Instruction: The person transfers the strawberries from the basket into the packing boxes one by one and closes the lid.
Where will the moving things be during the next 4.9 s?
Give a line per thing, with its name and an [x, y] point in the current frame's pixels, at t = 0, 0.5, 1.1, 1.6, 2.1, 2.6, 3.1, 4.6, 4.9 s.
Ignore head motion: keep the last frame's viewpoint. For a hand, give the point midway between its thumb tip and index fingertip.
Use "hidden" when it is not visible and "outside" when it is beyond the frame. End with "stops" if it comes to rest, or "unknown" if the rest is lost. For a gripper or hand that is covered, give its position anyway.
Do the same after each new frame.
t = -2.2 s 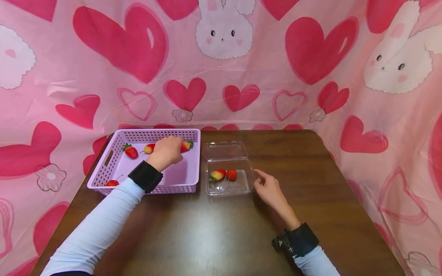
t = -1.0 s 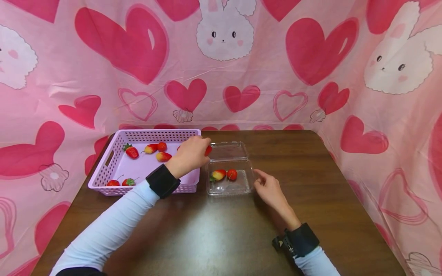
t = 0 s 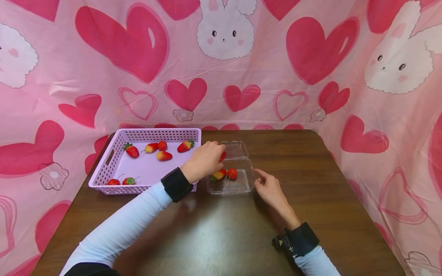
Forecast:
red and yellow strawberry: [222, 156] [230, 160] [236, 164] [241, 167] [245, 170] [246, 171] hidden hidden hidden
left hand: [223, 160] [230, 165] [238, 169] [242, 171] [244, 174] [247, 174] [248, 176] [246, 180] [246, 180]

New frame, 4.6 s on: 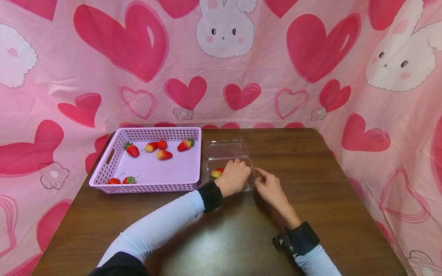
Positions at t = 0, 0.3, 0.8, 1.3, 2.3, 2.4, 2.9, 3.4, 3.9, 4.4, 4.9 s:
left hand: [246, 180] [246, 179] [245, 179] [245, 178] [243, 173] [243, 172] [235, 161] [227, 152] [209, 143] [197, 139] [192, 140]

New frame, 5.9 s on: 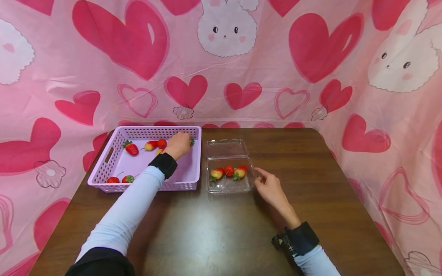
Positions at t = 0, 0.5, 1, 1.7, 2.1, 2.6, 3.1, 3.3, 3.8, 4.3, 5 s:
red and yellow strawberry: [190, 143] [190, 143] [191, 146] [190, 149] [191, 147] [193, 140] [200, 142] [204, 144] [213, 149] [215, 155] [221, 169]
left hand: [189, 145] [188, 147] [188, 147] [188, 150] [188, 149] [191, 143] [198, 143] [202, 145] [211, 151] [216, 157] [221, 169]

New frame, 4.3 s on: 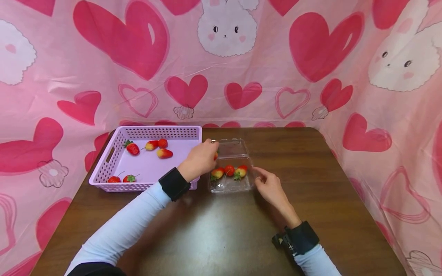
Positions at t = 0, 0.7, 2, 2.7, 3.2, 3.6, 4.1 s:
red and yellow strawberry: [215, 155] [221, 169] [225, 180] [224, 183] stops
left hand: [216, 157] [222, 169] [225, 180] stops

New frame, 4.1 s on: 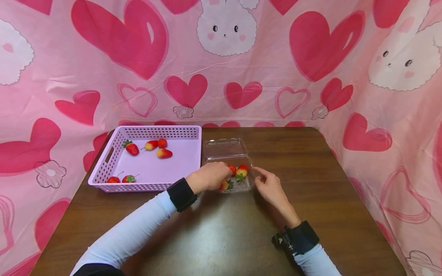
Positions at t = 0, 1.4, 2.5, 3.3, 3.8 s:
left hand: [225, 184] [211, 171] [160, 168] [131, 177] [128, 178]

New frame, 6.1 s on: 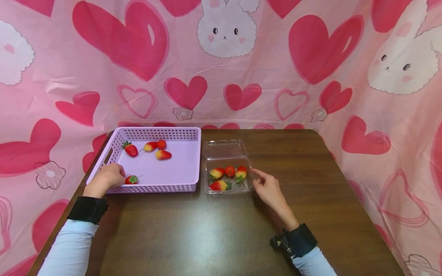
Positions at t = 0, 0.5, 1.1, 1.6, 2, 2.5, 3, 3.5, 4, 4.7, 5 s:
red strawberry: hidden hidden [123, 165] [132, 159] [143, 157] [151, 158] [164, 159] [179, 163] [195, 168] [206, 173] [211, 175]

